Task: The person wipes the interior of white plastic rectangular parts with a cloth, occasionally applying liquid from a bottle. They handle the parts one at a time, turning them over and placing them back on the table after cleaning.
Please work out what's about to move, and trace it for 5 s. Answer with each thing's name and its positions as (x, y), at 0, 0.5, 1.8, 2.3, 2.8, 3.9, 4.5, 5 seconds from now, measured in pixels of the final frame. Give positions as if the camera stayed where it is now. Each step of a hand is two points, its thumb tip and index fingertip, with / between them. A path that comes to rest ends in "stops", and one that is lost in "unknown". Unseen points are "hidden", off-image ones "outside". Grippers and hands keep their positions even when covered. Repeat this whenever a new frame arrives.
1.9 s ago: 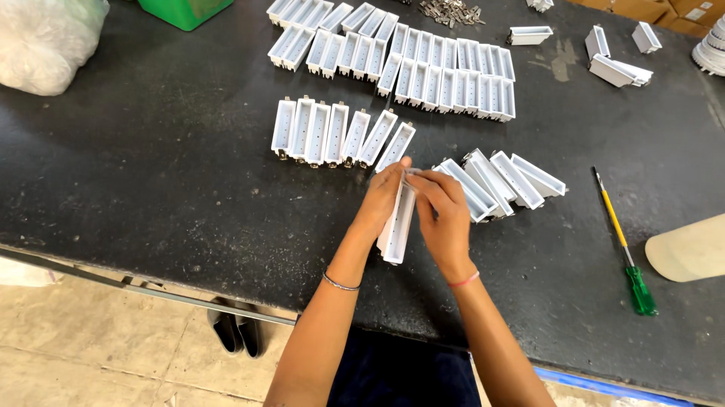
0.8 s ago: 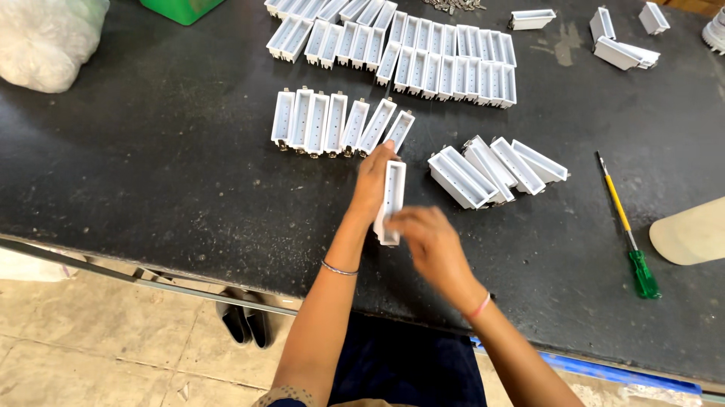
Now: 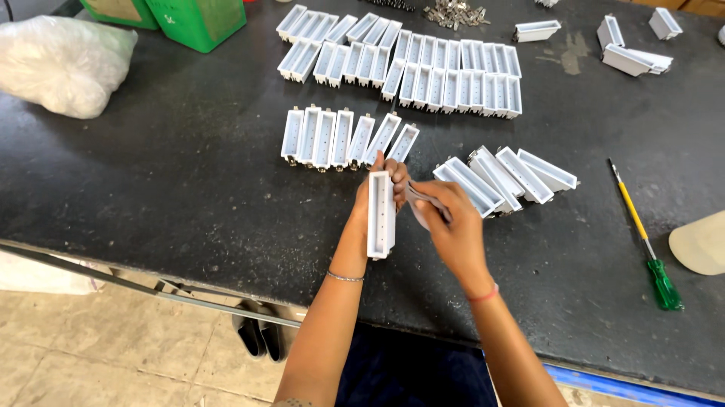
white rectangular plastic housing: (381, 214) (376, 211) (403, 209) (408, 205) (407, 198) (407, 208) (407, 207) (403, 199)
small grey cloth: (421, 203) (388, 199) (411, 265) (420, 265) (417, 262) (410, 186) (417, 188) (406, 246)
left hand: (376, 152)/(388, 176) (370, 154)/(377, 173) (380, 157)/(400, 171) (378, 155)/(428, 164) (383, 157)/(423, 154) (396, 160)/(430, 163) (399, 159)/(432, 163) (385, 155)/(420, 154)
right hand: (420, 205)/(417, 187) (396, 215)/(385, 201) (407, 265)/(412, 242) (419, 261)/(419, 241) (422, 256)/(419, 237) (421, 208)/(407, 192) (427, 203)/(415, 189) (419, 257)/(406, 243)

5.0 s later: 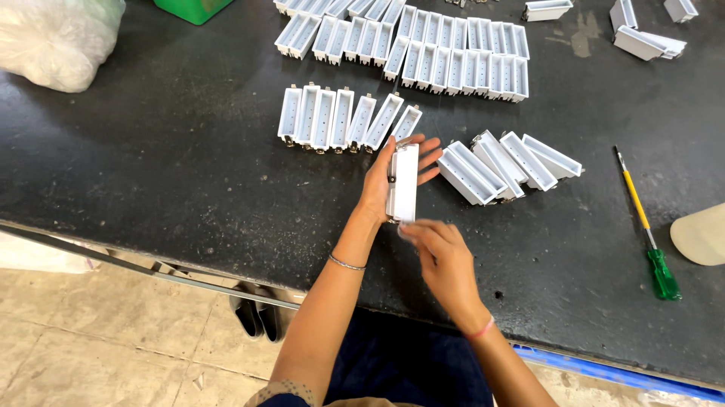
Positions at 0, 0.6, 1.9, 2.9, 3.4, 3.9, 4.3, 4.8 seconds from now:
white rectangular plastic housing: (403, 183) (391, 179) (420, 141) (423, 128) stops
white rectangular plastic housing: (464, 179) (464, 179) (464, 179) (463, 176) (461, 198) (429, 183) (415, 180) (408, 176)
small grey cloth: (406, 232) (409, 248) (409, 181) (468, 219) (473, 232) (427, 229) (460, 173) (395, 197)
left hand: (386, 137)/(422, 137) (371, 133)/(414, 127) (376, 141)/(381, 141) (384, 145)/(386, 145) (418, 164)/(421, 165) (406, 155)/(419, 151) (405, 147)/(425, 150) (401, 145)/(416, 141)
right hand: (418, 243)/(405, 228) (407, 247)/(412, 214) (404, 178)/(418, 164) (463, 212)/(479, 193) (473, 224)/(481, 216) (430, 222)/(428, 213) (455, 176)/(455, 155) (417, 204)/(397, 189)

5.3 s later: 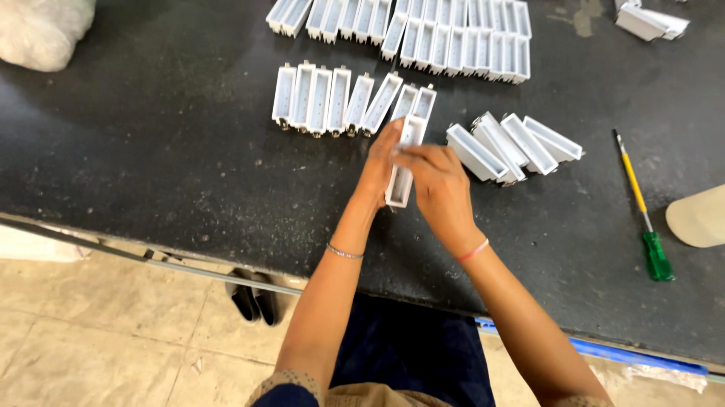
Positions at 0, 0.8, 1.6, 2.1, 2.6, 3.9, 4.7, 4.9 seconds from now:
white rectangular plastic housing: (406, 161) (395, 159) (393, 154) (406, 162) (402, 156) (383, 157) stops
small grey cloth: (398, 154) (405, 156) (412, 185) (414, 128) (396, 205) (395, 211) (426, 140) (411, 136)
left hand: (396, 127)/(413, 124) (386, 124)/(408, 129) (381, 117)/(401, 121) (397, 124)/(415, 120) (388, 121)/(405, 117) (369, 123)/(396, 135) (384, 127)/(409, 115) (384, 127)/(407, 117)
right hand: (416, 172)/(398, 160) (424, 168)/(405, 154) (429, 198)/(410, 181) (426, 137)/(413, 120) (424, 213)/(398, 205) (411, 222)/(396, 211) (424, 143)/(426, 126) (409, 148)/(410, 128)

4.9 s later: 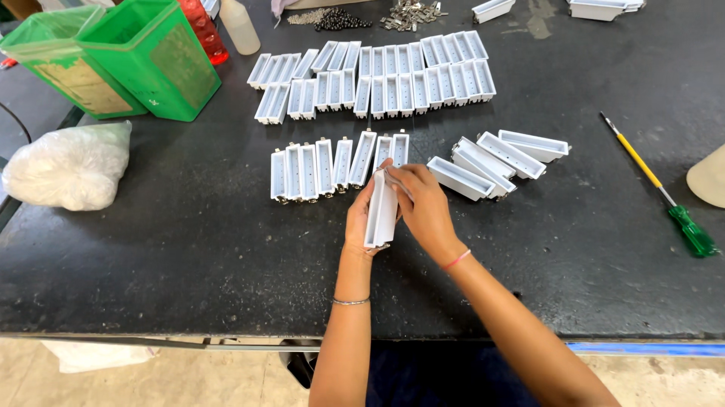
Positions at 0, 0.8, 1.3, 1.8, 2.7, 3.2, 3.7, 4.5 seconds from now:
white rectangular plastic housing: (381, 208) (378, 208) (383, 203) (399, 206) (405, 214) (389, 204) (258, 211) (257, 173)
small grey cloth: (394, 180) (377, 234) (399, 270) (458, 237) (395, 183) (430, 258) (464, 259) (458, 261)
left hand: (371, 178)/(390, 163) (367, 180)/(385, 162) (367, 176)/(384, 160) (388, 173)/(406, 180) (377, 178)/(394, 172) (379, 174)/(381, 169) (250, 204)/(220, 192) (265, 186)/(233, 169)
right hand: (396, 191)/(391, 174) (391, 245)/(375, 231) (406, 276)/(395, 262) (456, 234)/(453, 219) (407, 204)/(390, 190) (440, 267)/(429, 256) (461, 258)/(457, 244) (454, 259)/(450, 245)

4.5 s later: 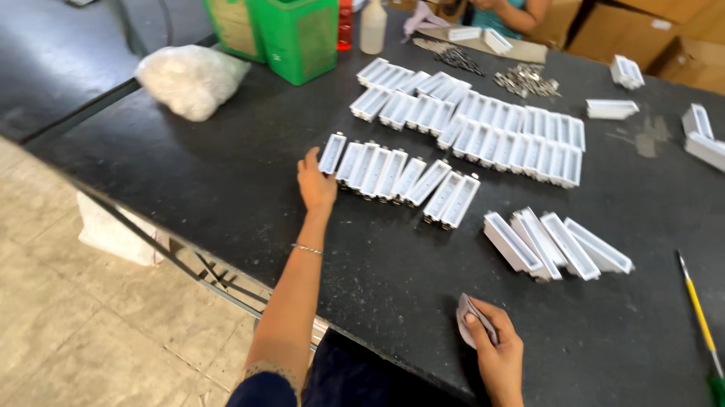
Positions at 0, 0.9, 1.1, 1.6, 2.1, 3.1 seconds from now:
white rectangular plastic housing: (512, 242) (512, 242) (510, 242) (510, 237) (492, 247) (488, 248)
small grey cloth: (472, 320) (472, 322) (483, 321) (489, 320) (544, 330) outside
left hand: (331, 168)/(315, 141) (464, 239)/(453, 244) (509, 238)/(496, 254) (511, 233)/(505, 239) (475, 243)/(482, 238) (470, 229)/(484, 239)
right hand: (469, 316)/(471, 302) (470, 319)/(473, 306) (483, 316)/(485, 302) (491, 317)/(493, 302) (551, 330)/(555, 318) outside

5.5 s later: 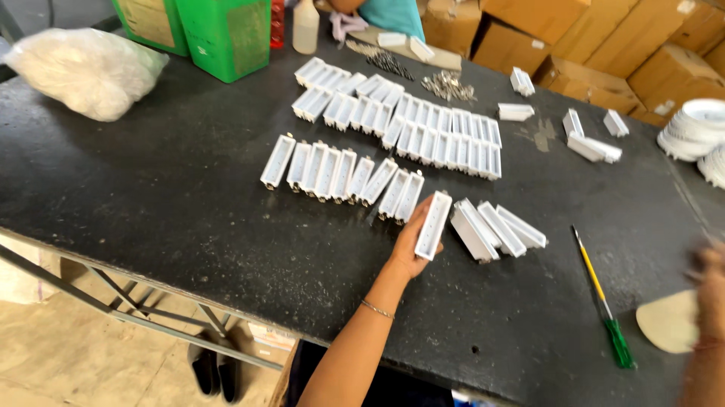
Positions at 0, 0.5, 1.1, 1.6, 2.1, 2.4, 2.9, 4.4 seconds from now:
white rectangular plastic housing: (433, 225) (429, 233) (430, 236) (434, 240) (428, 233) (426, 235) (420, 227) (423, 236)
small grey cloth: (702, 258) (477, 228) (430, 221) (436, 223) (444, 257) (453, 214) (423, 274) (453, 213)
left hand: (425, 205)/(436, 195) (426, 214)/(437, 202) (426, 218)/(432, 203) (430, 220)/(437, 206) (425, 212)/(435, 200) (424, 213)/(436, 202) (412, 209)/(420, 196) (419, 213)/(436, 205)
right hand: (670, 249)/(666, 240) (477, 233)/(482, 220) (442, 236)/(434, 220) (448, 240)/(440, 226) (459, 270)/(446, 257) (460, 225)/(452, 210) (432, 284)/(425, 269) (453, 219)/(450, 205)

